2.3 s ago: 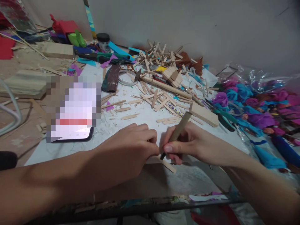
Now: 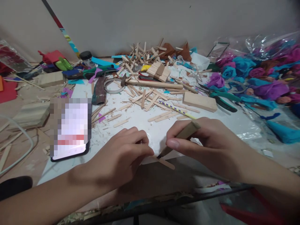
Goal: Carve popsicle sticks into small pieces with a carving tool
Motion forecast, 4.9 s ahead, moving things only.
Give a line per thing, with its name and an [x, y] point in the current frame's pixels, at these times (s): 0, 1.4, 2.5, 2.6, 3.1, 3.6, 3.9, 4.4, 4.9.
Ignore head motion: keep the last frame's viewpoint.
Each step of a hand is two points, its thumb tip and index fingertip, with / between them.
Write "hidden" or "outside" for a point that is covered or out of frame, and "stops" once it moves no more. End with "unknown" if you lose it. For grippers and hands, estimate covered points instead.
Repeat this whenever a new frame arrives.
wooden-handled carving tool: [179, 139] [165, 131] [167, 133] [167, 133] [175, 134] [180, 125] [178, 125] [180, 126] [183, 125]
wooden popsicle stick: [157, 158] [157, 157] [157, 158] [157, 158] [157, 156] [155, 148] stops
left hand: [142, 149]/[152, 159] [143, 148]/[152, 158] [143, 150]/[152, 160] [143, 150]/[153, 159] [144, 149]/[153, 157] [145, 144]/[151, 151] [142, 143]/[150, 153] stops
right hand: [164, 145]/[167, 151] [152, 135]/[167, 138] [158, 139]/[164, 142] [159, 140]/[165, 142] [166, 141]/[175, 145] [167, 126]/[176, 139] [166, 129]/[174, 138] [169, 131]/[173, 135] [172, 130]/[172, 133]

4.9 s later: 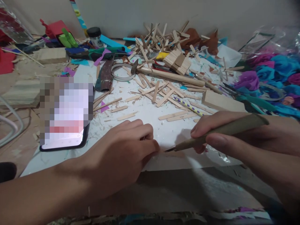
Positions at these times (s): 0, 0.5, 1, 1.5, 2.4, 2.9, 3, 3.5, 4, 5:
wooden-handled carving tool: [217, 134] [219, 139] hidden hidden [196, 134] [214, 133] [215, 133] [211, 119] [207, 108] [207, 111]
wooden popsicle stick: [162, 153] [162, 153] [161, 153] [160, 153] [185, 173] [183, 165] [181, 165] [168, 138] [167, 153] [155, 151]
left hand: [147, 145]/[155, 158] [151, 146]/[155, 157] [151, 147]/[150, 159] [152, 148]/[153, 157] [171, 160]/[171, 176] [191, 169]/[167, 177] [190, 171]/[169, 178] unknown
right hand: [198, 138]/[197, 141] [196, 147]/[193, 145] unknown

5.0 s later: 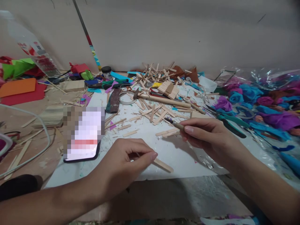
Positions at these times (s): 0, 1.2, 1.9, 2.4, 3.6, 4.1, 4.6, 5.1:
wooden-handled carving tool: [185, 130] [209, 134] [186, 138] [181, 139] [165, 134] [172, 135] [175, 136] [175, 136]
left hand: [159, 155]/[156, 171] [150, 154]/[147, 164] [144, 156]/[150, 168] stops
right hand: [182, 128]/[178, 127] [185, 132]/[181, 124] [162, 147]/[170, 153] [157, 146]/[167, 159] [151, 141]/[164, 151] [153, 149]/[163, 156] [155, 148]/[162, 157] [155, 147]/[164, 158]

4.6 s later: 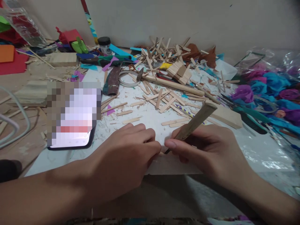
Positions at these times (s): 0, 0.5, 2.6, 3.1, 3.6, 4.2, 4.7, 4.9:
wooden-handled carving tool: [191, 126] [192, 127] hidden [222, 144] [202, 136] [169, 124] [180, 124] [187, 130]
left hand: [147, 150]/[155, 160] [148, 150]/[153, 161] [150, 152]/[152, 166] [148, 154]/[151, 166] [151, 152]/[155, 163] stops

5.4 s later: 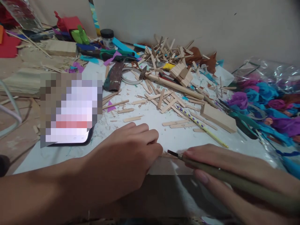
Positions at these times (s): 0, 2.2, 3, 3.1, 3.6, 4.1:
wooden-handled carving tool: [230, 179] hidden [214, 190] [214, 191] [211, 194] [201, 196]
left hand: [151, 154]/[151, 166] [148, 156]/[147, 169] [145, 157]/[147, 172] [145, 157]/[148, 171] [145, 156]/[147, 171] [148, 157]/[148, 170]

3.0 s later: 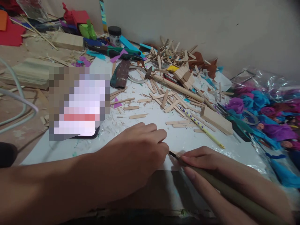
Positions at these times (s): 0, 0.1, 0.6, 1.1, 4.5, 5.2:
wooden-handled carving tool: [217, 184] [217, 184] [215, 186] [205, 189] [225, 183] [227, 177]
left hand: [149, 154]/[152, 167] [150, 154]/[152, 166] [149, 153]/[152, 166] [152, 153]/[153, 166] [159, 148]/[154, 161] [161, 148]/[153, 164]
right hand: [190, 167]/[186, 166] [190, 164]/[185, 168] [189, 167]/[184, 169] [187, 177]/[178, 170] [186, 169]/[177, 171] unknown

